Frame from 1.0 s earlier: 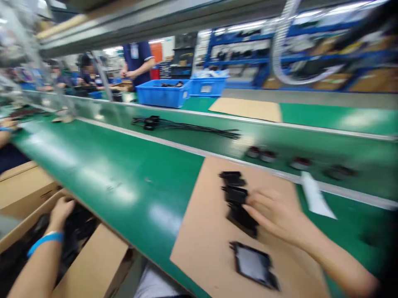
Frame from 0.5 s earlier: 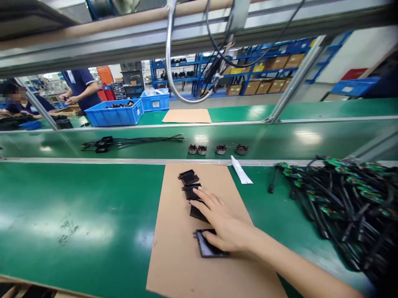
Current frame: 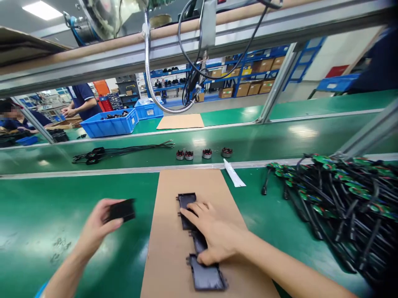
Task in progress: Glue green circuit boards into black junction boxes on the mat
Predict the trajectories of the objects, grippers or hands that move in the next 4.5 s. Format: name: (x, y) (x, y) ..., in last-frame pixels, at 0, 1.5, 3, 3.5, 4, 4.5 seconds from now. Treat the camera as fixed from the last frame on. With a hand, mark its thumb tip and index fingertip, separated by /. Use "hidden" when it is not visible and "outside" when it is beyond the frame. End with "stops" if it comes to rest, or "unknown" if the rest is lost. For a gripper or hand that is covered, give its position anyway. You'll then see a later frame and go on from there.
black junction box: (207, 273) (200, 263) stops
right hand: (204, 264)/(181, 210) outside outside (248, 138)/(244, 153) (221, 153)/(229, 169) unknown

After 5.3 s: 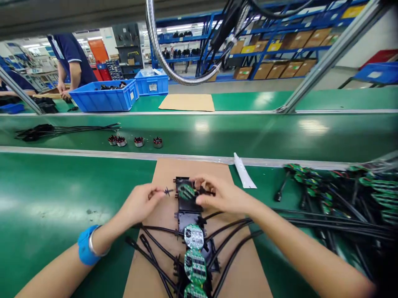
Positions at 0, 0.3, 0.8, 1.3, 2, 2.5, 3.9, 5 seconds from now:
round green circuit board with cables: (187, 192) (186, 182) stops
round green circuit board with cables: (194, 237) (194, 237) (193, 238) (191, 204) (188, 202) stops
round green circuit board with cables: (195, 267) (195, 267) (195, 267) (195, 267) (196, 267) (193, 221) (180, 203) (180, 203)
round green circuit board with cables: (195, 292) (195, 292) (195, 292) (195, 292) (195, 292) (195, 292) (187, 251) (186, 250)
left hand: (163, 194)/(163, 199) (166, 182)/(166, 185) (176, 232)/(176, 225) (173, 200)/(174, 201) (172, 243)/(175, 246) (169, 221)/(172, 222) (163, 243)/(157, 249) (146, 284)/(145, 294)
right hand: (198, 198)/(195, 189) (206, 182)/(206, 186) (201, 239)/(198, 226) (206, 203)/(200, 198) (203, 275)/(204, 257) (211, 232)/(209, 227) (208, 255)/(205, 245) outside

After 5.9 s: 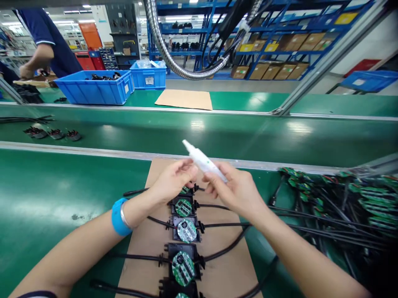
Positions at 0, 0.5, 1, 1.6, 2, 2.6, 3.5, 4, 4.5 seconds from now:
white glue tube: (206, 164) (178, 169) (180, 163) (176, 167) (183, 172) (184, 168) (183, 188) (191, 188) (192, 189)
left hand: (198, 169)/(196, 163) (179, 151)/(180, 153) (188, 222)/(189, 203) (187, 220)/(189, 202) (185, 220)/(188, 203) (186, 221)/(189, 203) (178, 249)/(187, 225) (178, 250)/(186, 226) (178, 260)/(186, 233)
right hand: (209, 172)/(206, 168) (163, 195)/(170, 169) (183, 145)/(180, 159) (175, 152)/(178, 167) (183, 156)/(185, 172) (184, 152)/(185, 167) (187, 176)/(187, 194) (198, 174)/(197, 193) (202, 176)/(201, 194)

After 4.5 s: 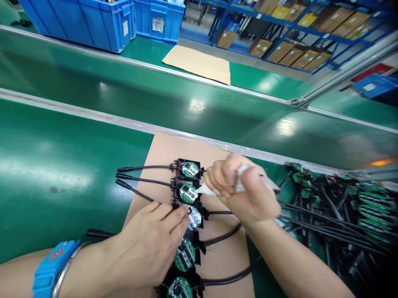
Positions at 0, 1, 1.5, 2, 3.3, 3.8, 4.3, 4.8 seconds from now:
white glue tube: (233, 185) (241, 229) (258, 243) outside outside outside outside (243, 266)
left hand: (181, 250)/(192, 221) (178, 275)/(192, 242) (174, 286)/(190, 255) outside/(181, 286) outside outside outside unknown
right hand: (259, 170)/(238, 191) (269, 223)/(243, 236) (301, 239)/(265, 251) outside unknown

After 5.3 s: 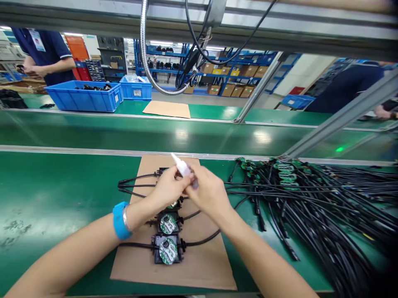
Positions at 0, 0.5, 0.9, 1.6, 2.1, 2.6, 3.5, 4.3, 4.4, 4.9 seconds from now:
round green circuit board with cables: (168, 251) (168, 251) (173, 248) (167, 246) (168, 246) (168, 246) (169, 240) (171, 241) (171, 240) (172, 243)
white glue tube: (185, 170) (212, 166) stops
left hand: (194, 175)/(189, 176) (142, 245)/(150, 235) (144, 254)/(150, 257) (150, 246)/(157, 247) (152, 247)/(153, 258) (145, 250)/(148, 255) (153, 243)/(158, 248) (159, 265)/(177, 254) (159, 267)/(180, 248) (163, 268)/(181, 249)
right hand: (189, 178)/(187, 166) (200, 182)/(200, 185) (205, 257)/(190, 255) (185, 263)/(170, 244) (182, 268)/(170, 249) (178, 268)/(170, 252) (167, 260)/(160, 248) (191, 246)/(192, 259) (192, 246)/(193, 259) (193, 243)/(189, 246)

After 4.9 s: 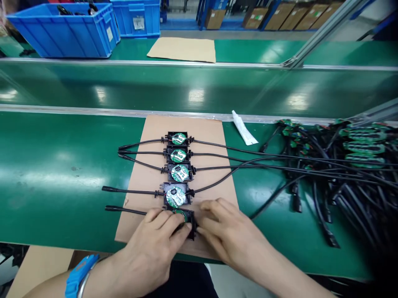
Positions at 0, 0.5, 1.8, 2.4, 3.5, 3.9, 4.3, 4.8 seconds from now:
round green circuit board with cables: (176, 196) (180, 196) (176, 191) (177, 191) (179, 189) (177, 189) (177, 188) (175, 190)
left hand: (169, 241)/(191, 225) (149, 196)/(155, 198) (151, 197)/(160, 192) (166, 205)/(175, 193) (173, 204)/(181, 199) (170, 207)/(187, 195) (171, 206)/(186, 196) (160, 169)/(163, 172)
right hand: (207, 220)/(200, 221) (211, 202)/(203, 200) (186, 206)/(176, 192) (203, 209)/(196, 201) (196, 194)/(191, 200) (196, 192)/(188, 195) (198, 191)/(189, 196) (213, 180)/(205, 178)

